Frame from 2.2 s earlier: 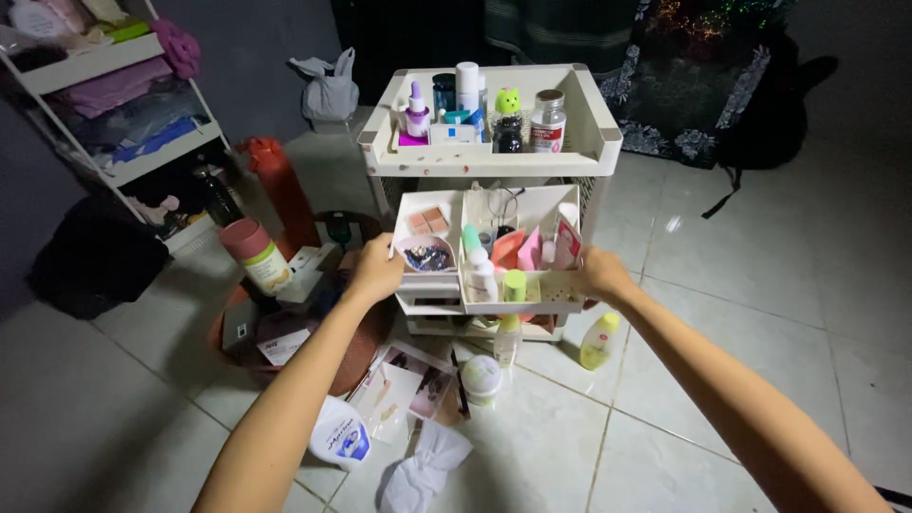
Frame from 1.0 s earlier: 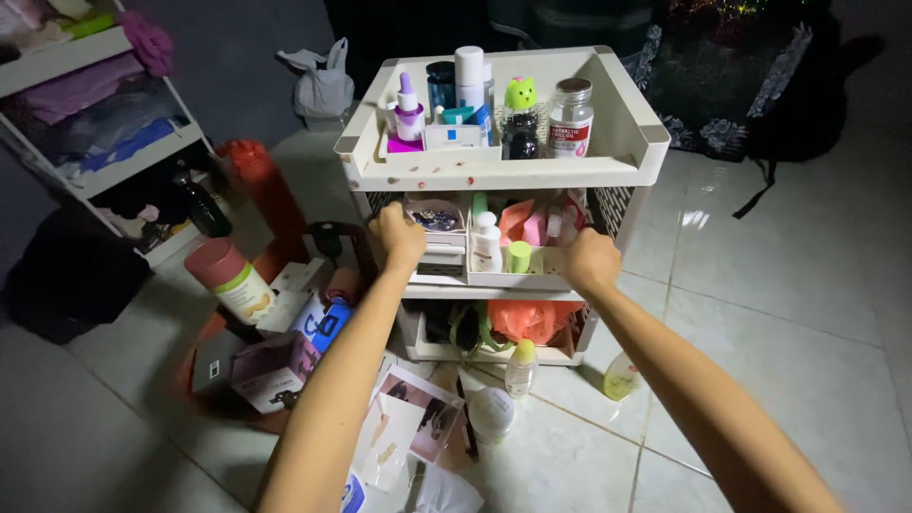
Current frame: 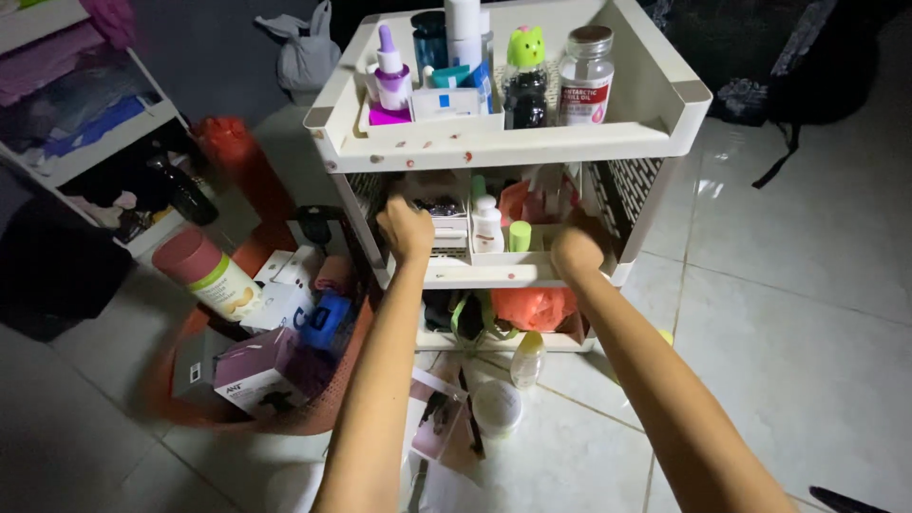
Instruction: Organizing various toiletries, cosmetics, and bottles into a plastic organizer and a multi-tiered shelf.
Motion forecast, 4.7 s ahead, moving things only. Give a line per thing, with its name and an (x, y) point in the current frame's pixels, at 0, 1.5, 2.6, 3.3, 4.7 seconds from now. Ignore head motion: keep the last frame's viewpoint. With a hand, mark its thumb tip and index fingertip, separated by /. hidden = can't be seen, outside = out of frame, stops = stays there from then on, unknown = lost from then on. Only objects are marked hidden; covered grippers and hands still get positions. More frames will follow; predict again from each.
white cloth: (453, 493) (453, 493) (538, 489) (539, 501) (532, 509)
left hand: (413, 206)/(410, 194) (476, 506)/(471, 489) outside (425, 506)/(429, 504) outside
right hand: (563, 240)/(565, 244) outside/(616, 464) (586, 502)/(581, 477) outside/(590, 478) outside

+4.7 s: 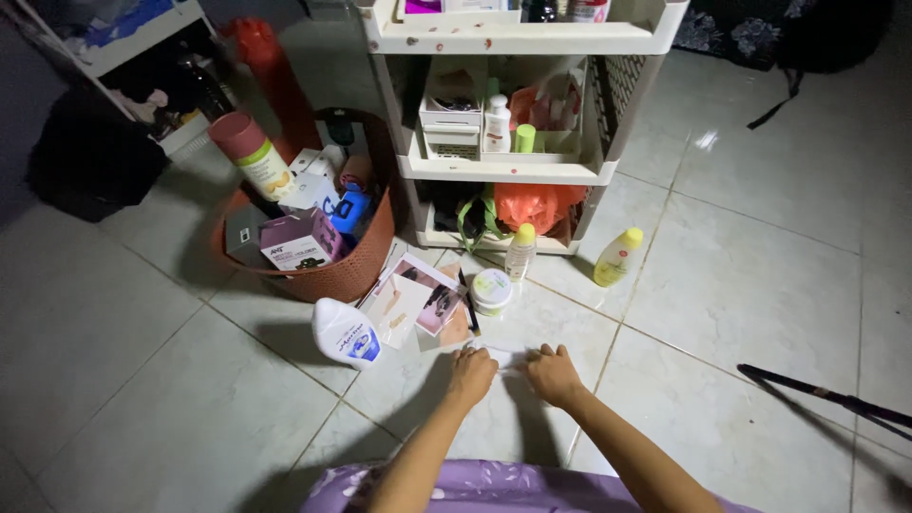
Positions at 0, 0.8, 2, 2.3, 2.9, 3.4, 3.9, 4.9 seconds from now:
white Marina lotion bottle: (346, 333) (346, 333) (384, 339) (430, 333) (466, 298) (452, 256) (428, 255) outside
left hand: (491, 369)/(492, 371) (473, 351)/(470, 331) (377, 306)/(389, 283) (423, 303)/(422, 272) (455, 258)/(452, 245) (454, 223)/(449, 203) (424, 218)/(419, 202) outside
right hand: (531, 377)/(516, 367) (532, 357)/(533, 328) (471, 327)/(468, 299) (433, 330)/(433, 277) (459, 277)/(464, 247) (453, 241)/(458, 214) (430, 238)/(443, 223) outside

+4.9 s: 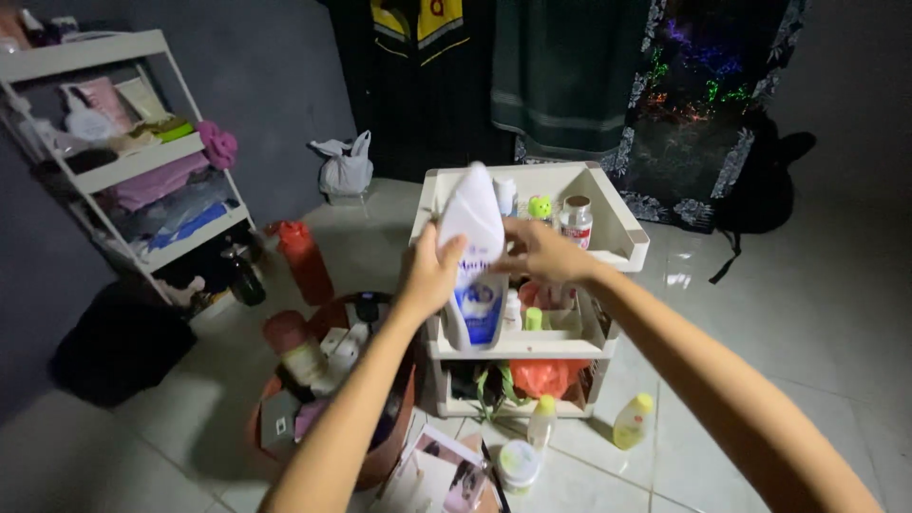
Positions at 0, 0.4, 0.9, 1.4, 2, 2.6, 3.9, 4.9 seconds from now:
white Marina lotion bottle: (473, 259) (481, 96) (452, 63) (445, 110) (444, 132) (446, 120) (448, 155) (448, 155)
clear bottle with yellow cap: (542, 425) (542, 425) (542, 425) (542, 425) (542, 425) (542, 425) (542, 425) (529, 401)
left hand: (462, 236)/(456, 235) (467, 104)/(456, 85) (446, 83)/(432, 51) (442, 125)/(430, 102) (440, 150)/(425, 125) (447, 147)/(433, 116) (525, 396)/(526, 379) (550, 419)/(521, 383)
right hand: (491, 272)/(475, 241) (494, 134)/(491, 106) (473, 90)/(475, 58) (470, 109)/(471, 85) (494, 131)/(498, 104) (537, 153)/(540, 121) (547, 390)/(546, 367) (526, 404)/(532, 377)

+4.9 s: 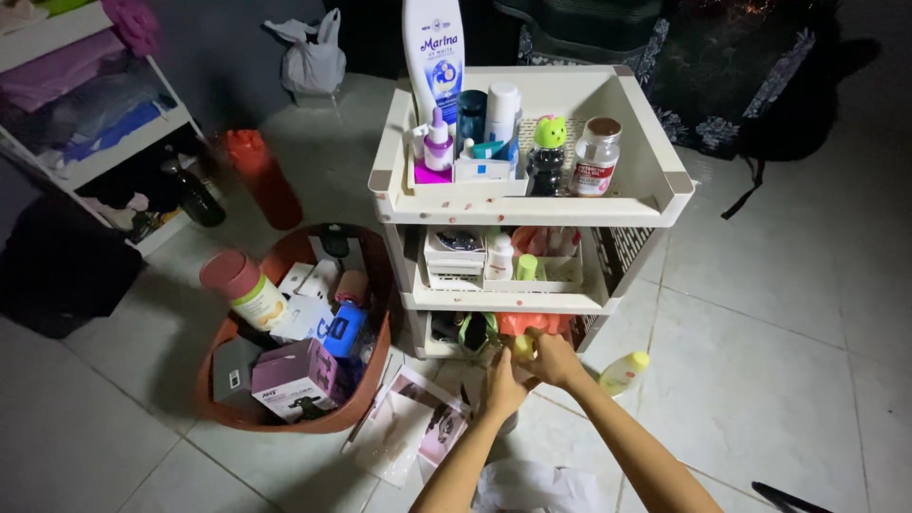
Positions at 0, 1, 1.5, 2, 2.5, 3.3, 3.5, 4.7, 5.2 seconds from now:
clear bottle with yellow cap: (522, 356) (496, 291) (533, 107) outside outside (489, 46) stops
left hand: (543, 377)/(515, 337) (501, 305)/(483, 265) (553, 116)/(532, 45) outside outside (474, 53)/(467, 30) (473, 56)/(467, 40) (606, 222)/(610, 192) (590, 340)/(591, 321)
right hand: (518, 361)/(527, 330) (510, 338)/(510, 307) (559, 150)/(564, 123) outside outside (495, 68)/(506, 48) (498, 74)/(508, 51) (671, 188)/(686, 143) (700, 299)/(715, 264)

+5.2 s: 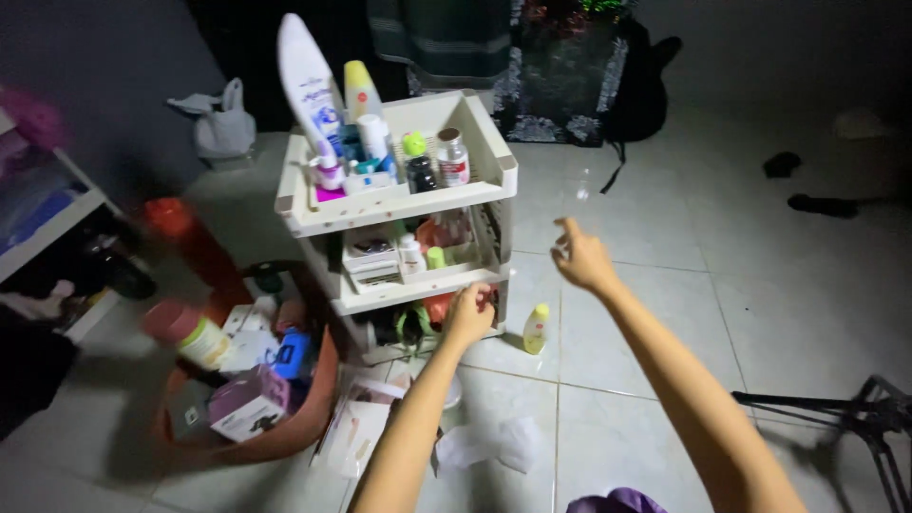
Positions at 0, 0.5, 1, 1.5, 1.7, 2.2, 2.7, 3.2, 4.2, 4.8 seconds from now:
yellow liquid bottle with yellow cap: (536, 329) (536, 329) (546, 323) (531, 333) (520, 334) (482, 304) (463, 254) (418, 82) (391, 83) (398, 95)
left hand: (488, 305)/(486, 291) (513, 325)/(511, 311) (548, 322)/(537, 297) (531, 321)/(523, 308) (519, 322)/(511, 310) (486, 295)/(472, 274) (461, 239)/(445, 218) (405, 55)/(383, 36) (390, 69)/(374, 55) (386, 74)/(376, 68)
right hand: (554, 251)/(557, 223) (557, 308)/(562, 281) (553, 326)/(559, 301) (534, 325)/(536, 313) (524, 329)/(522, 314) (488, 303)/(490, 279) (468, 248)/(473, 233) (409, 75)/(425, 56) (385, 71)/(393, 57) (393, 83)/(406, 70)

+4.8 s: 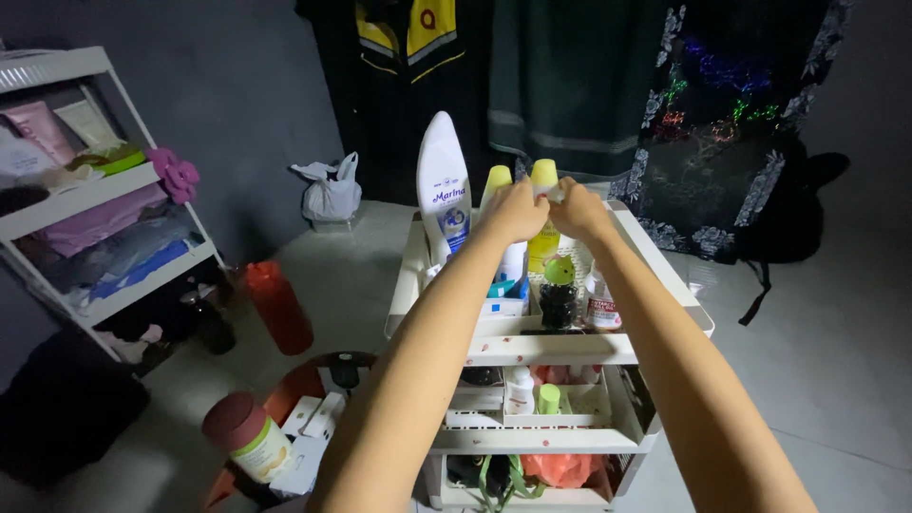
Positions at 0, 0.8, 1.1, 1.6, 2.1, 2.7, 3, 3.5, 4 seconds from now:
left hand: (543, 196)/(528, 185) (499, 243)/(501, 201) (436, 376)/(436, 328) outside/(471, 493) outside outside outside outside outside
right hand: (541, 201)/(557, 187) (575, 230)/(587, 190) (583, 331)/(586, 279) outside/(548, 481) outside outside outside outside outside

